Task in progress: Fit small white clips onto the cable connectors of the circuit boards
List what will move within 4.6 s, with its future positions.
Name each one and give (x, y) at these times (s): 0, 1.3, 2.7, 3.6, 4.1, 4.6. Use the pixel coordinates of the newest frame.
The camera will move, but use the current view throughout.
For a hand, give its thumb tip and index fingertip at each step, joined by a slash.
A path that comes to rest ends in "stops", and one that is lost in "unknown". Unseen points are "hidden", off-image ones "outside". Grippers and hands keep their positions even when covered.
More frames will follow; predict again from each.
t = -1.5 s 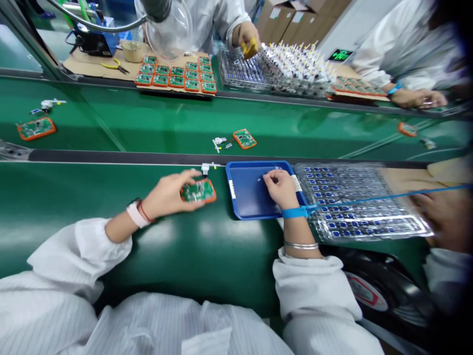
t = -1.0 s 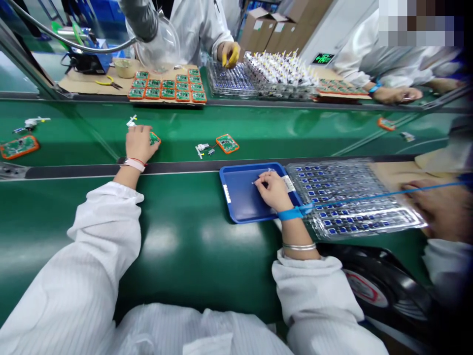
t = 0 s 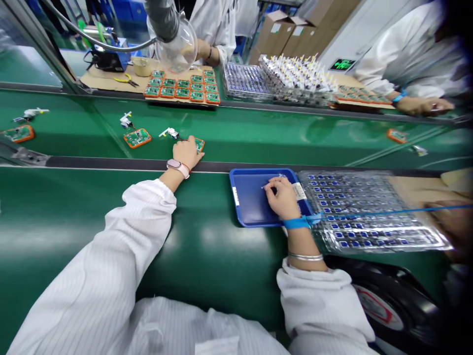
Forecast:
green circuit board in orange case: (196, 145) (197, 226) (198, 224) (205, 214) (171, 133) (153, 140)
left hand: (203, 155)/(192, 143) (202, 214)/(204, 218) (206, 216)/(206, 219) (206, 227)/(210, 201) (174, 138)/(158, 125) (163, 139)/(150, 131)
right hand: (266, 187)/(265, 190) (209, 216)/(208, 220) (210, 217)/(209, 221) (293, 216)/(298, 214) (294, 212)/(291, 208) (295, 213)/(291, 209)

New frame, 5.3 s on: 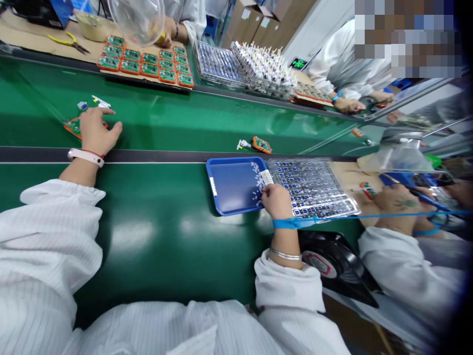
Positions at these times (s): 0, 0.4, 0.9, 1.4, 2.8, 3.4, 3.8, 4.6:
green circuit board in orange case: (78, 127) (47, 120) stops
green circuit board in orange case: (262, 145) (262, 145) (262, 145) (262, 145) (262, 145) (262, 145) (194, 140) (195, 165)
left hand: (121, 124)/(113, 114) (125, 127)/(118, 119) (126, 129)/(120, 121) (126, 129)/(120, 123) (128, 133)/(124, 128) (133, 131)/(130, 128) (197, 151)/(194, 136) (189, 175)/(209, 158)
right hand: (265, 193)/(261, 192) (254, 186)/(252, 186) (255, 187)/(247, 180) (251, 188)/(243, 183) (259, 186)/(259, 183) (259, 178)/(260, 182) (244, 177)/(239, 177) (251, 180)/(246, 178)

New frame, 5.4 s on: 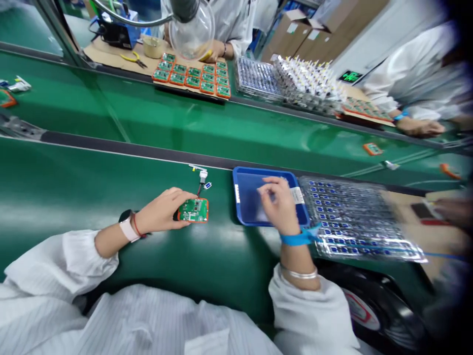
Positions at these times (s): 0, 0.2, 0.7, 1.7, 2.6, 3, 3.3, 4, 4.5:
green circuit board in orange case: (194, 210) (196, 216) (194, 217) (200, 212) (193, 216) (193, 217) (194, 216) (199, 214) (218, 113)
left hand: (190, 223)/(197, 200) (196, 225)/(204, 206) (199, 207)/(201, 212) (199, 207)/(201, 205) (202, 209)/(203, 212) (202, 209)/(203, 212) (201, 208)/(202, 211) (198, 231)/(205, 205) (200, 129)/(187, 111)
right hand: (259, 193)/(257, 196) (217, 206)/(215, 212) (208, 208)/(206, 213) (272, 195)/(271, 198) (208, 210)/(207, 214) (206, 210)/(206, 215) (206, 209)/(205, 214) (249, 196)/(245, 199) (281, 207)/(282, 207)

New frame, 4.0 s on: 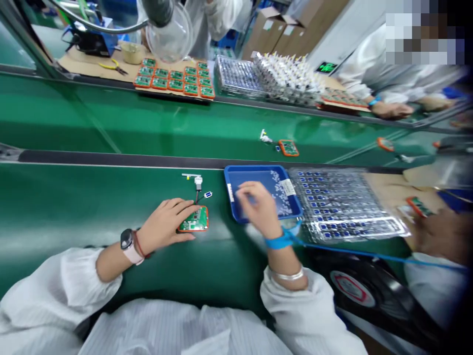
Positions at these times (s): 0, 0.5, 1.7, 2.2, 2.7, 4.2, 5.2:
green circuit board in orange case: (194, 219) (197, 119) (146, 134) (128, 134) stops
green circuit board in orange case: hidden hidden hidden (219, 108) (205, 170) (197, 211) (199, 212)
left hand: (196, 235)/(200, 207) (186, 133)/(172, 116) (164, 136)/(162, 128) (166, 136)/(164, 130) (205, 183)/(208, 160) (199, 205)/(198, 203) (206, 202)/(207, 205)
right hand: (242, 194)/(239, 198) (274, 201)/(275, 201) (273, 194)/(265, 186) (273, 190)/(270, 188) (269, 189)/(269, 193) (266, 186)/(266, 190) (209, 201)/(207, 207)

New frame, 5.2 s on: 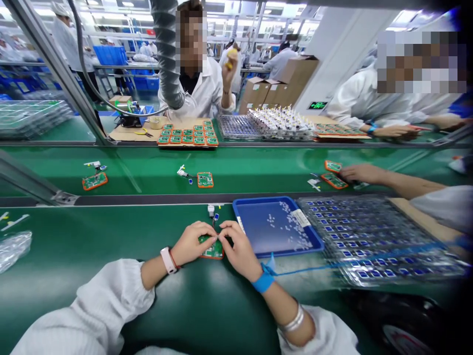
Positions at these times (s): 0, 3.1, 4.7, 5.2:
green circuit board in orange case: (211, 248) (150, 163) hidden hidden
green circuit board in orange case: (205, 179) (205, 179) (231, 257) (229, 255)
left hand: (217, 237)/(219, 240) (149, 166)/(138, 162) unknown
right hand: (220, 236)/(218, 242) (280, 218)/(280, 223) (205, 233)/(204, 233) (208, 234)/(208, 236)

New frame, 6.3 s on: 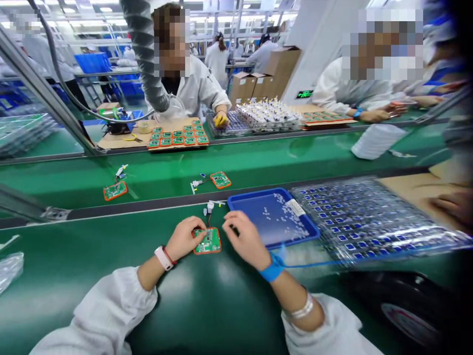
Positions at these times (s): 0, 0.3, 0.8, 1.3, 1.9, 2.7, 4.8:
left hand: (207, 232)/(207, 233) (212, 252)/(204, 238) (212, 254)/(207, 236) (213, 245)/(210, 229) (209, 233)/(210, 237) (207, 246)/(206, 228) unknown
right hand: (230, 224)/(228, 229) (273, 209)/(274, 214) (268, 207)/(267, 211) (261, 206)/(258, 211) (214, 232)/(213, 237) (214, 236)/(214, 239) unknown

